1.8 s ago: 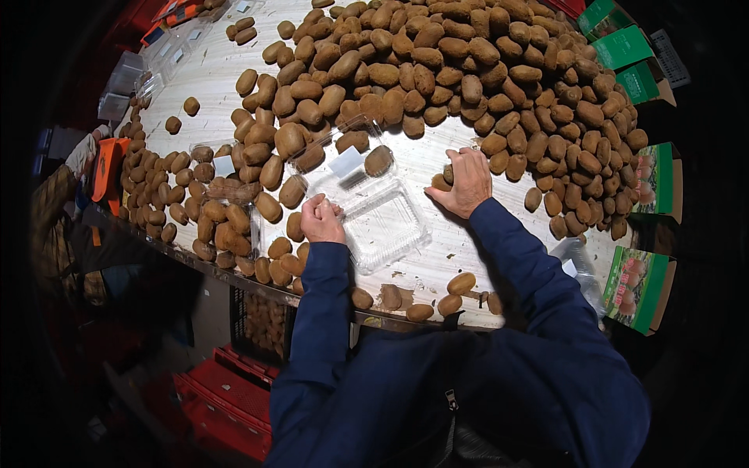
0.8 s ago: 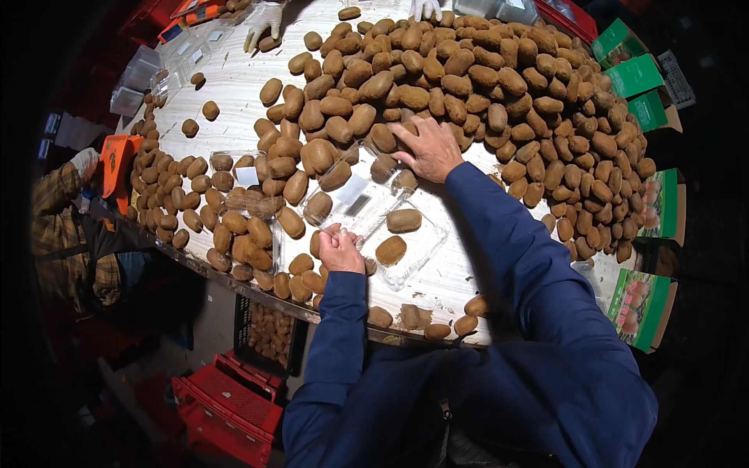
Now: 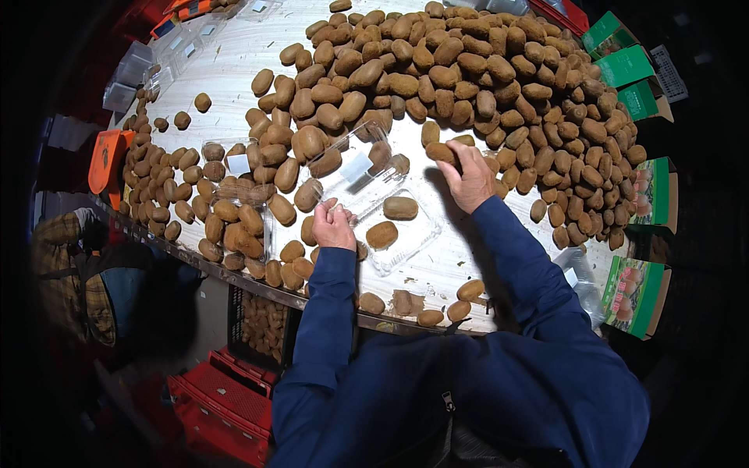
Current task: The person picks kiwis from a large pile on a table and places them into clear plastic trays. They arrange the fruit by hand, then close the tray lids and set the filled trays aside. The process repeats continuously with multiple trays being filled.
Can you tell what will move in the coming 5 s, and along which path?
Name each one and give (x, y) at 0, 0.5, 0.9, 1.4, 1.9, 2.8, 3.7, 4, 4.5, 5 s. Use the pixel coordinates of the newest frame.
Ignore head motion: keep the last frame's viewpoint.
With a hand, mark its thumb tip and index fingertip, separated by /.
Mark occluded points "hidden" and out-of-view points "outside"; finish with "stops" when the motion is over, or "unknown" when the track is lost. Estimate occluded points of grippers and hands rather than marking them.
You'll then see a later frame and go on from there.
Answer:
clear plastic clamshell tray: (372, 197) (369, 195) (359, 193) (359, 195) (358, 190) (404, 189) (416, 195) (415, 198) (415, 211) (415, 211)
handful of brown kiwis: (447, 152) (384, 222) stops
pair of brown kiwis: hidden (387, 163) (387, 163) (375, 165) (377, 164) (394, 207) (411, 203) stops
left hand: (338, 206)/(336, 200) (325, 210)/(326, 205) (324, 215)/(325, 209) (323, 216)/(324, 210) (321, 215)/(322, 209) (377, 187)/(367, 174) (374, 189)/(361, 192) (365, 203)/(358, 200) (376, 248)/(370, 252) (381, 246)/(379, 254)
right hand: (439, 168)/(447, 147) (409, 168)/(412, 143) (425, 149)/(410, 133) (393, 173)/(361, 155) (392, 176)/(373, 150) (417, 236)/(397, 192) (489, 190)/(501, 183) (483, 198)/(496, 189) (476, 214)/(480, 207) (468, 152)/(467, 134)

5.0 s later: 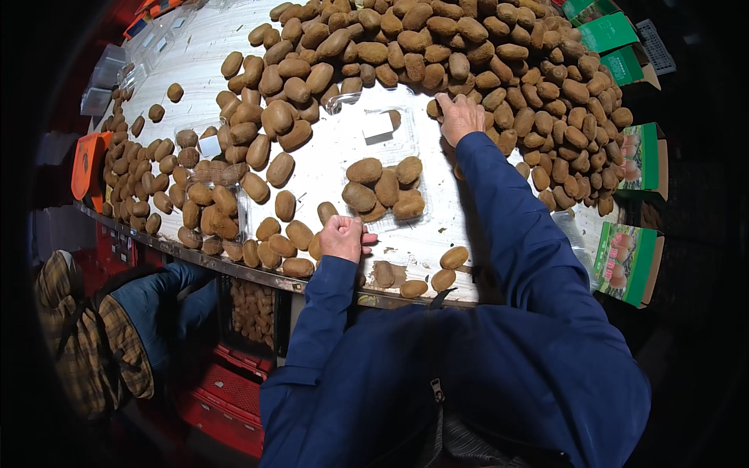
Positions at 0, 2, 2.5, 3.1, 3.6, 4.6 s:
clear plastic clamshell tray: hidden (570, 261) (564, 263) (603, 256) (568, 228) (401, 189)
stack of clear plastic trays: (573, 240) (573, 240) (571, 268) (574, 265) (590, 269) (590, 269)
left hand: (358, 217)/(356, 225) (270, 216)/(268, 218) (426, 239)/(424, 241) (538, 298)/(547, 279) (533, 295)/(524, 234) (354, 190)/(355, 181)
right hand: (444, 116)/(441, 98) (536, 254)/(547, 245) (536, 269)/(539, 270) (600, 269)/(602, 269) (554, 237)/(554, 239) (573, 108)/(593, 107)

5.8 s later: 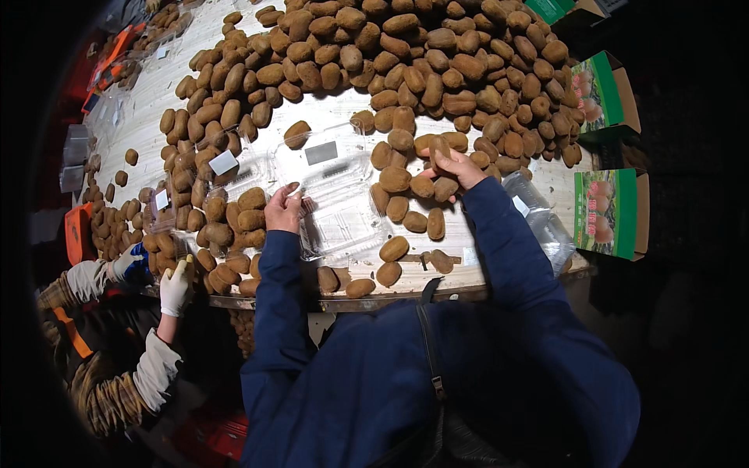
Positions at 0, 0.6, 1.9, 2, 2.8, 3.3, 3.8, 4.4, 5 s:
brown kiwi: (433, 146) (445, 176) (438, 172) stops
brown kiwi: hidden hidden (409, 231) (409, 229) (418, 252) hidden hidden hidden hidden
pair of brown kiwis: hidden hidden (391, 260) (391, 260) (391, 260) (388, 254) (319, 217) (328, 229) (328, 229)
brown kiwi: hidden hidden hidden hidden (394, 181) (394, 181) (394, 181) (396, 177) (367, 187)
right hand: (435, 153)/(427, 153) (433, 190)/(439, 175) (410, 238)/(419, 211) (409, 240)/(415, 213) (432, 252)/(420, 241) (392, 254)/(393, 232) (325, 234)/(319, 207) (397, 193)/(387, 173) (359, 191)/(350, 169)

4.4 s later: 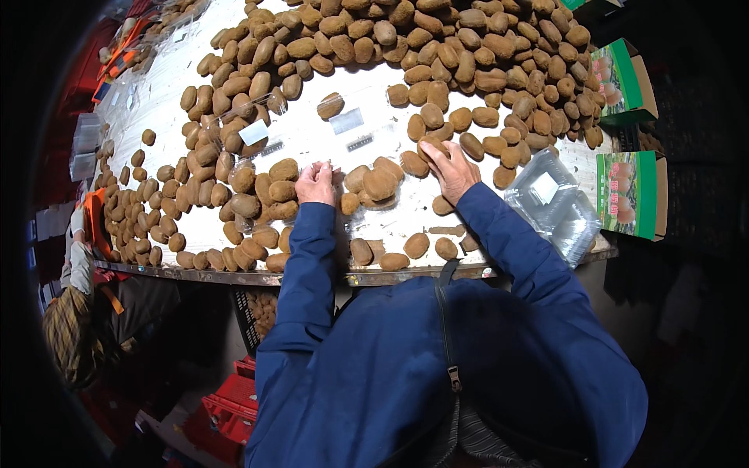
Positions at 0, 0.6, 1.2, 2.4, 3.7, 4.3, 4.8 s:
clear plastic clamshell tray: (360, 152) (363, 152) (368, 158) (365, 163) (269, 157) stops
clear plastic clamshell tray: hidden hidden hidden hidden (561, 204) (564, 204) (581, 188)
brown kiwi: (431, 149) (406, 156) (401, 193) (405, 193) hidden hidden hidden
left hand: (326, 163)/(329, 164) (337, 164)/(333, 162) (337, 170)/(321, 157) (329, 164)/(318, 155) (233, 170)/(221, 166) (430, 190)/(427, 179) (541, 238)/(541, 228)
right hand: (432, 165)/(423, 144) (397, 160)/(389, 137) (401, 197)/(410, 176) (414, 180)/(416, 166) (509, 206)/(516, 197) (536, 224)/(539, 226) (574, 220)/(574, 220)

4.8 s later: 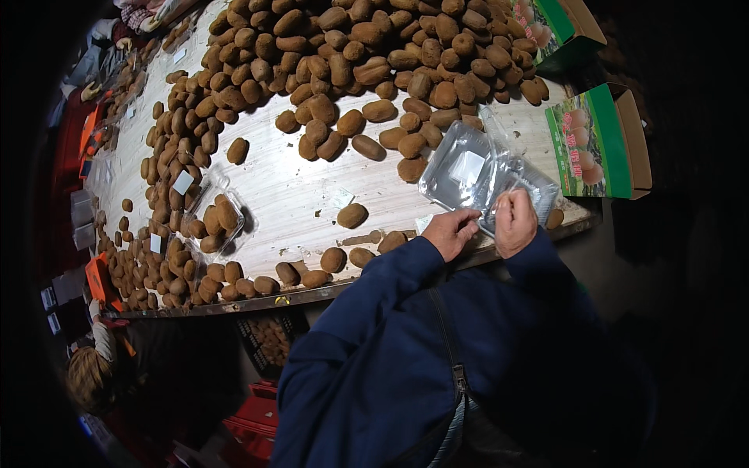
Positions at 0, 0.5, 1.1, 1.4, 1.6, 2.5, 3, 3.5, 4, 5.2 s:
clear plastic clamshell tray: (501, 158) (428, 174) (264, 225) (267, 224) (276, 213) (289, 199) (286, 195) (279, 200) (281, 197) (284, 190)
brown kiwi: hidden hidden (337, 128) (341, 164) (348, 170) hidden hidden hidden hidden hidden
pair of brown kiwis: hidden hidden hidden hidden hidden (314, 123) (276, 220) stops
handful of brown kiwis: hidden hidden hidden hidden hidden hidden hidden (343, 90) (345, 88) (308, 206)
left hand: (475, 226)/(477, 213) (435, 247)/(396, 184) (257, 244)/(261, 241) (249, 240)/(252, 238) (259, 232)/(259, 228) (267, 216)/(266, 212) (262, 216)/(266, 217) (260, 222)/(263, 222) (261, 221)/(264, 222) (260, 207)/(264, 207)
right hand: (504, 198)/(505, 198) (432, 202)/(429, 201) (334, 146)/(330, 124) (345, 176)/(333, 155) (351, 180)/(344, 162) (309, 128)/(331, 119) (308, 119)/(310, 86) (334, 104)/(321, 65) (338, 99)/(324, 73) (305, 187)/(291, 154)

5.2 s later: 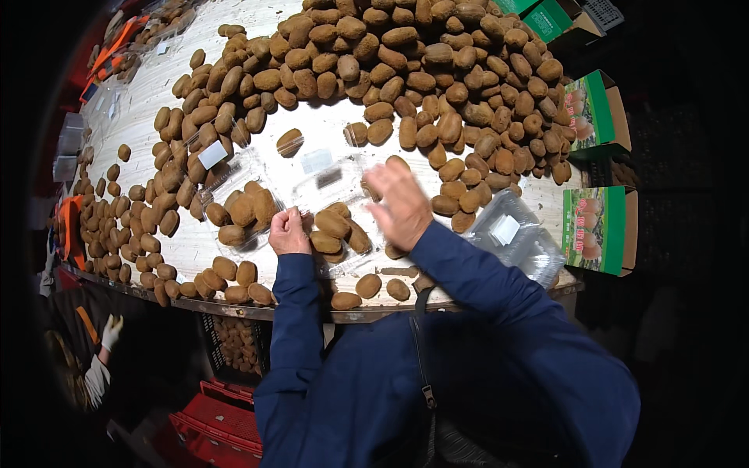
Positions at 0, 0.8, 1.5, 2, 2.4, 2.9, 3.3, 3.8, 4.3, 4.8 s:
clear plastic clamshell tray: (332, 201) (334, 202) (315, 200) (326, 199) (330, 203) stops
brown kiwi: hidden (448, 150) (642, 220) hidden hidden hidden hidden hidden hidden hidden
brown kiwi: hidden hidden hidden (453, 165) (428, 165) (406, 172) (360, 217) (326, 236) (335, 219) (344, 211)
left hand: (293, 210)/(295, 211) (294, 209)/(296, 212) (281, 208)/(283, 209) (286, 209)/(289, 212) (288, 212)/(291, 215) (293, 211)/(296, 215) (297, 213)/(297, 209) (296, 229)/(296, 220) (316, 237)/(302, 222) (316, 244)/(314, 234)
right hand: (367, 208)/(370, 172) (445, 148)/(449, 132) (639, 219)/(653, 217) (493, 176)/(495, 162) (423, 177)/(429, 149) (399, 189)/(404, 161) (359, 229)/(357, 195) (325, 247)/(317, 218) (335, 207)/(344, 209) (386, 199)/(385, 196)

